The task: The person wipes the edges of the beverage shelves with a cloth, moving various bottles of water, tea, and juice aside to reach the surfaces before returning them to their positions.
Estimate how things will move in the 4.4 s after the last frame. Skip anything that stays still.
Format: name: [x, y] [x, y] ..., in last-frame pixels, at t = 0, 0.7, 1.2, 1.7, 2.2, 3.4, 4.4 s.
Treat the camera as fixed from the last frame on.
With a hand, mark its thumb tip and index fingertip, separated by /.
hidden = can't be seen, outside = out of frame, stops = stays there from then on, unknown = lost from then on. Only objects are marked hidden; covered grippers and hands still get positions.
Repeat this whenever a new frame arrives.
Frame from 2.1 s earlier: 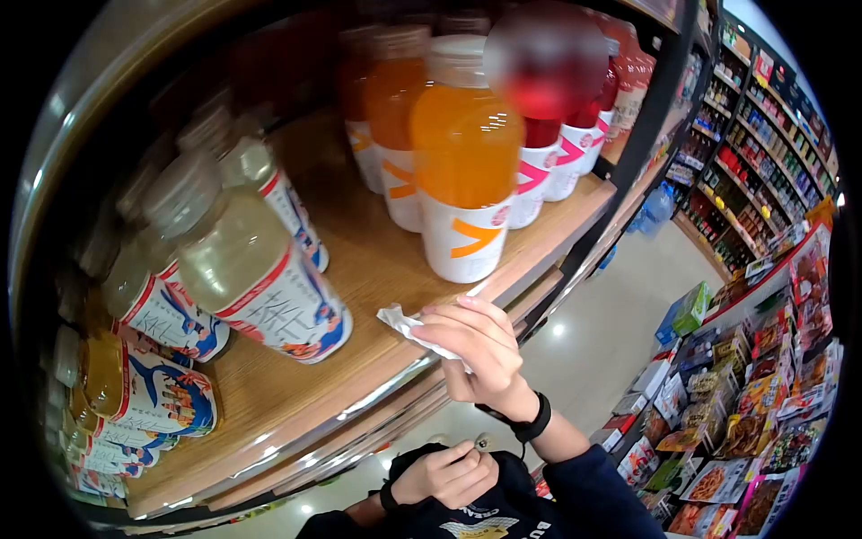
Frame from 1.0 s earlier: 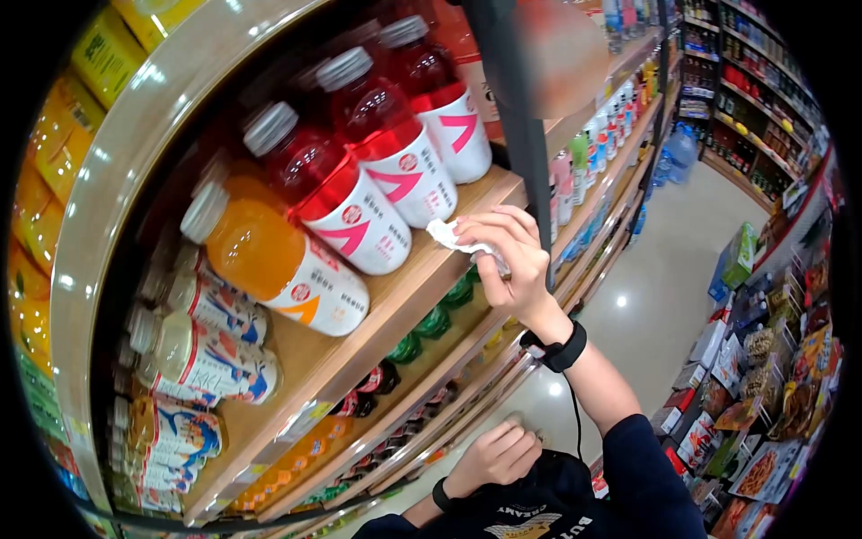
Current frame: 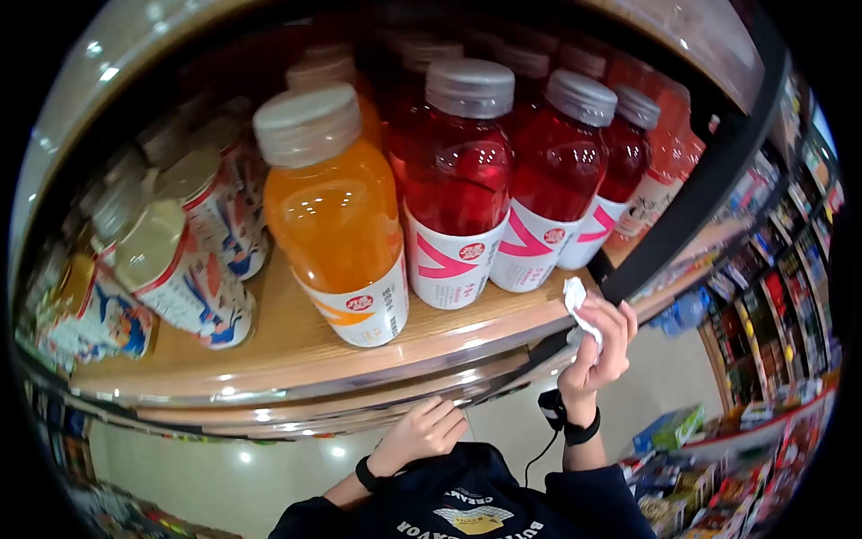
white wiping cloth: [579, 307] [445, 344] [353, 368] [276, 382] [145, 390] [79, 390] [54, 384]
left hand: [454, 427]/[451, 429] [434, 498]/[436, 500] [396, 520]/[396, 519] [314, 521]/[310, 520] outside [177, 513]/[173, 512] outside
right hand: [586, 331]/[582, 309] [473, 367]/[455, 345] [394, 387]/[355, 368] [307, 396]/[265, 378] [161, 403]/[135, 384] [81, 393]/[74, 381] [59, 391]/[51, 380]

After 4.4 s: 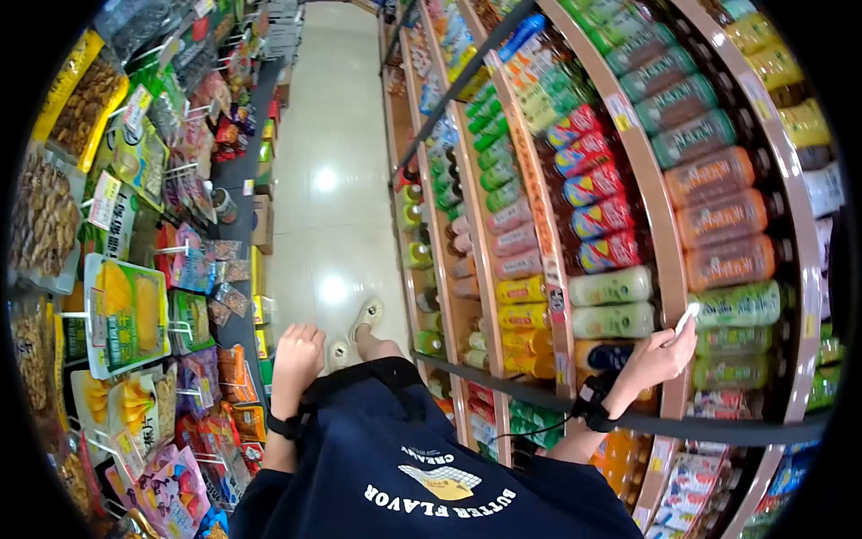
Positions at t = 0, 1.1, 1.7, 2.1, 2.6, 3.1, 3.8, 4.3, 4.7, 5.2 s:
white wiping cloth: [687, 317] [634, 112] [593, 47] [564, 12] outside outside outside outside outside outside
left hand: [319, 344]/[319, 343] [354, 140]/[353, 138] [342, 58]/[340, 57] [343, 50]/[343, 47] [373, 12]/[374, 10] [385, 11]/[386, 10] outside outside outside outside
right hand: [678, 335]/[694, 316] [632, 118]/[639, 104] [591, 50]/[599, 45] [563, 14]/[571, 9] outside outside outside outside outside outside

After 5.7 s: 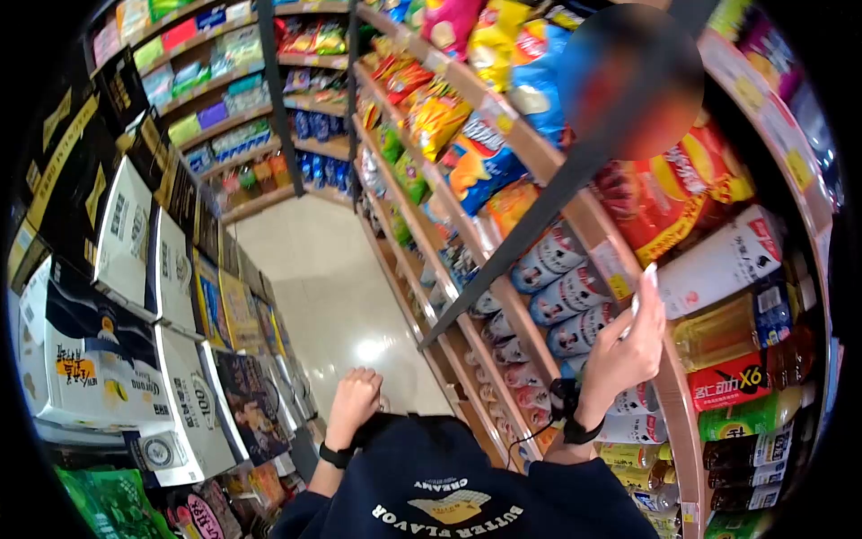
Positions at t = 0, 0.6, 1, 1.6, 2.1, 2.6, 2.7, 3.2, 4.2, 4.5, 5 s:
white wiping cloth: [644, 283] [509, 255] [517, 294] [522, 319] [526, 344] [539, 372] [546, 383] [582, 455] [607, 515] [611, 527] outside
left hand: [374, 392]/[374, 389] [350, 367]/[347, 367] [388, 343]/[387, 342] [501, 314]/[516, 303] [499, 313]/[520, 312] [518, 344]/[536, 345] [528, 356]/[544, 357] [568, 436]/[584, 434] [600, 499]/[616, 505] [607, 514]/[620, 519] outside
right hand: [636, 312]/[649, 274] [522, 281]/[514, 254] [518, 315]/[518, 288] [498, 314]/[507, 304] [507, 314]/[512, 313] [526, 348]/[526, 343] [535, 360]/[535, 355] [572, 438]/[575, 436] [602, 505]/[604, 501] [607, 516]/[608, 515] outside

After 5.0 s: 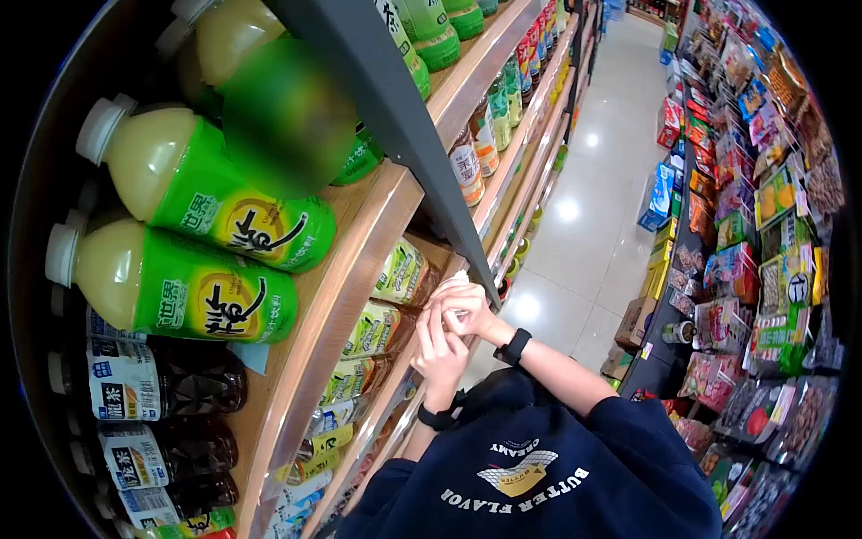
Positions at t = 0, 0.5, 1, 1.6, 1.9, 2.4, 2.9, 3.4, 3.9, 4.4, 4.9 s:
white wiping cloth: [458, 279] [462, 266] [502, 168] [504, 165] [514, 146] [530, 113] [548, 73] [560, 50] [567, 38] outside outside
left hand: [442, 332]/[436, 301] [449, 315]/[448, 282] [521, 278]/[532, 261] [555, 211]/[557, 206] [581, 191]/[583, 187] [579, 161]/[581, 158] [582, 115]/[583, 114] [607, 86]/[607, 84] [617, 83]/[618, 82] [607, 56]/[607, 55] [602, 42]/[602, 42]
right hand: [443, 310]/[438, 310] [451, 291]/[447, 293] [503, 190]/[493, 186] [512, 163]/[509, 163] [521, 145]/[520, 144] [537, 111]/[536, 111] [556, 74]/[555, 73] [563, 52]/[563, 51] [572, 41]/[571, 39] [608, 1]/outside [584, 5]/outside

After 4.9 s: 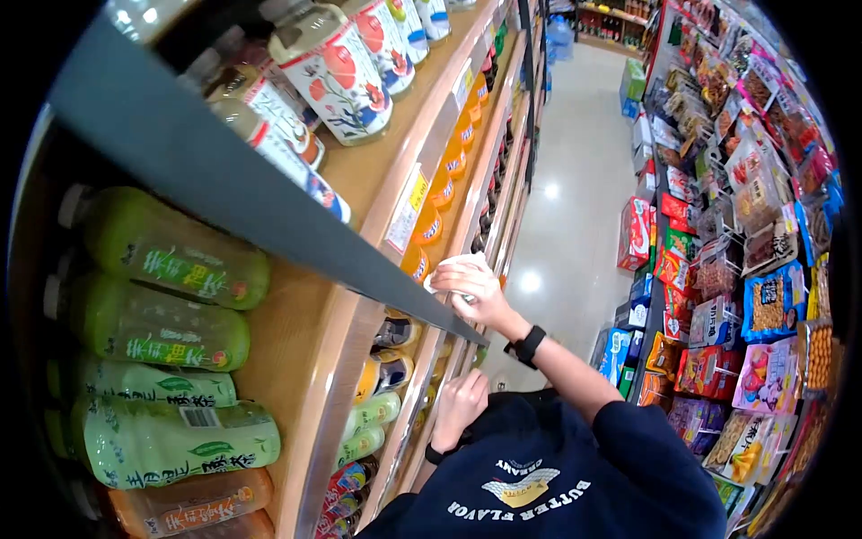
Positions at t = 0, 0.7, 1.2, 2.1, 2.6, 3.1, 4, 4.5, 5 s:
white wiping cloth: [442, 274] [479, 199] [495, 171] [505, 119] [512, 95] [521, 73] [529, 32] [522, 33] [531, 37]
left hand: [483, 382]/[483, 383] [516, 246]/[515, 232] [495, 203]/[473, 178] [498, 140]/[483, 120] [507, 120]/[491, 102] [513, 91]/[500, 78] [525, 50]/[514, 39] stops
right hand: [455, 290]/[440, 285] [488, 217]/[480, 208] [491, 202]/[482, 190] [490, 132]/[489, 126] [499, 110]/[498, 102] [509, 86]/[508, 80] [520, 40]/[519, 38] stops

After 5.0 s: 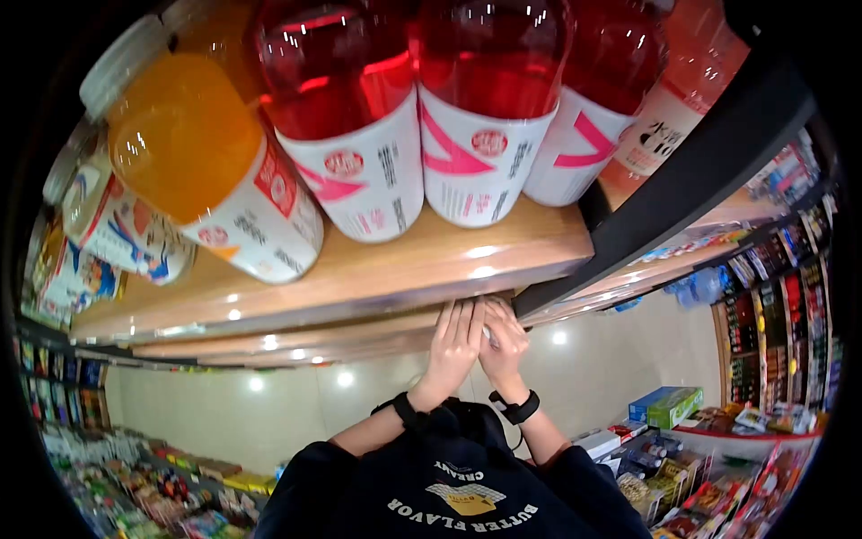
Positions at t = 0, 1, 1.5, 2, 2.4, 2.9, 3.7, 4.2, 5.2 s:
white wiping cloth: [488, 333] [342, 341] [236, 344] [184, 347] [167, 346] [159, 347] [135, 378] [76, 346] [76, 345]
left hand: [473, 330]/[476, 302] [355, 429]/[354, 422] [275, 457]/[275, 459] [248, 512]/[244, 511] [241, 502]/[239, 502] [191, 463]/[188, 461] [178, 417]/[176, 412] [101, 376]/[96, 375] [87, 337]/[79, 325]
right hand: [483, 318]/[482, 309] [315, 356]/[295, 331] [219, 356]/[200, 339] [173, 358]/[156, 343] [154, 357]/[143, 344] [149, 358]/[140, 347] [145, 381]/[137, 371] [80, 352]/[72, 343] [79, 343]/[72, 333]

